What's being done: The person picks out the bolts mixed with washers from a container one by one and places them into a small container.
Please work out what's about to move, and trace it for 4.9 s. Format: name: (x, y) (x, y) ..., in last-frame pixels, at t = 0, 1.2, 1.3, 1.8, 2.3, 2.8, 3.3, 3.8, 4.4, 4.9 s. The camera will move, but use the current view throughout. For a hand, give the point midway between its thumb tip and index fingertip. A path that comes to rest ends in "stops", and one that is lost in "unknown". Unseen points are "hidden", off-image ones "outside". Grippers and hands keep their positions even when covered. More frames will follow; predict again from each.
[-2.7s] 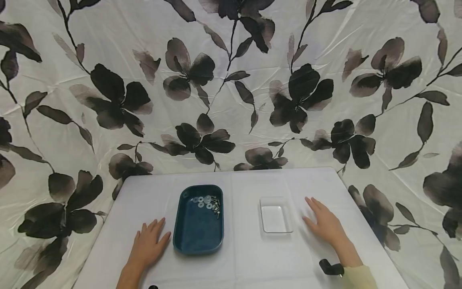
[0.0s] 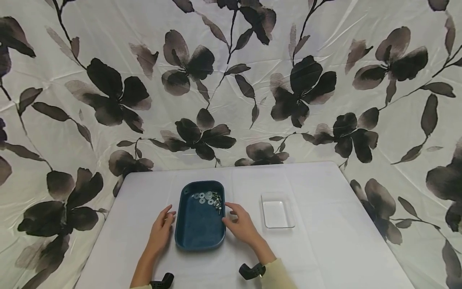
left hand: (167, 208) (193, 189) (199, 189) (207, 198) (207, 202) (207, 202) (206, 199) (206, 197) (202, 202) (201, 206)
right hand: (217, 209) (216, 212) (217, 212) (217, 212) (217, 212) (217, 212) (217, 212) (217, 212) (222, 208) (253, 192)

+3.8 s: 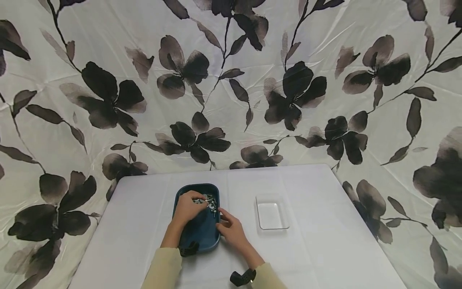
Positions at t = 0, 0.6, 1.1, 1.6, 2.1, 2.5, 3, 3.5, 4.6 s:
short silver bolt: (204, 201) (202, 205) (200, 208) (203, 208) (206, 208) (213, 210) (224, 207) (236, 207) (259, 204)
left hand: (200, 200) (197, 205) (196, 208) (199, 209) (202, 208) (207, 209) (218, 208) (230, 206) (253, 203)
right hand: (212, 214) (217, 210) (248, 194) (281, 188) (278, 197) (276, 200) (274, 200) stops

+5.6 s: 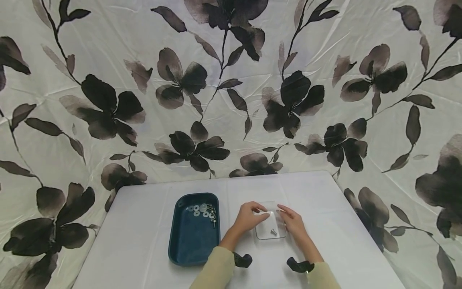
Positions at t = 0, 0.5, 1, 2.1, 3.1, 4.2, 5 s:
left hand: (261, 211) (252, 202) (223, 193) (197, 204) (205, 210) (204, 213) (204, 206)
right hand: (272, 207) (272, 207) (271, 202) (212, 217) (211, 223) stops

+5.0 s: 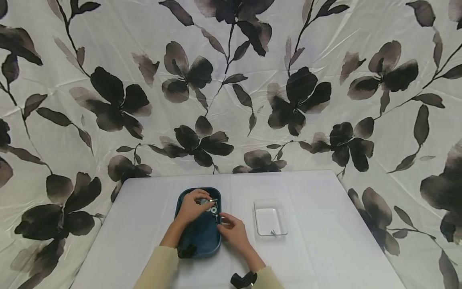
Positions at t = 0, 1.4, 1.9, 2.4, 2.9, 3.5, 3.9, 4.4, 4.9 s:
thick silver bolt: (213, 201) (219, 217) (224, 221) (237, 216) (257, 215) (275, 217) (281, 216) (285, 220) (264, 217)
left hand: (206, 201) (211, 215) (216, 216) (227, 215) (244, 214) (260, 214) (266, 214) stops
right hand: (213, 218) (264, 207) (272, 210) stops

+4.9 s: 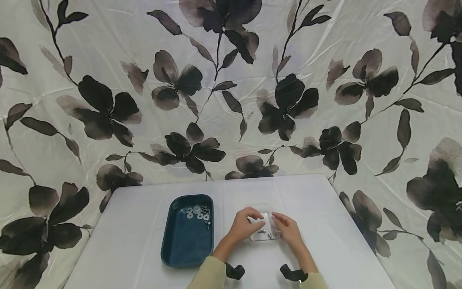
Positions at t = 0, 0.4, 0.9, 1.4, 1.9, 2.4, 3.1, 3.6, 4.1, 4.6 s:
left hand: (256, 218) (240, 209) (213, 205) (193, 201) (195, 204) (196, 208) (197, 210) (196, 211) stops
right hand: (265, 214) (266, 215) (268, 210) (240, 207) (210, 217) (205, 223) stops

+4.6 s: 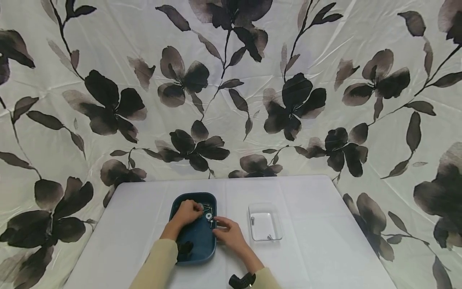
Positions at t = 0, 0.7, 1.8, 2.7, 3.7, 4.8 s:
thin silver bolt: hidden (203, 208) (216, 199) (222, 204) (248, 211) (265, 214)
left hand: (197, 210) (195, 206) (206, 198) (212, 202) (238, 208) (256, 213)
right hand: (208, 222) (208, 222) (228, 211) (270, 211) (268, 215) (268, 215)

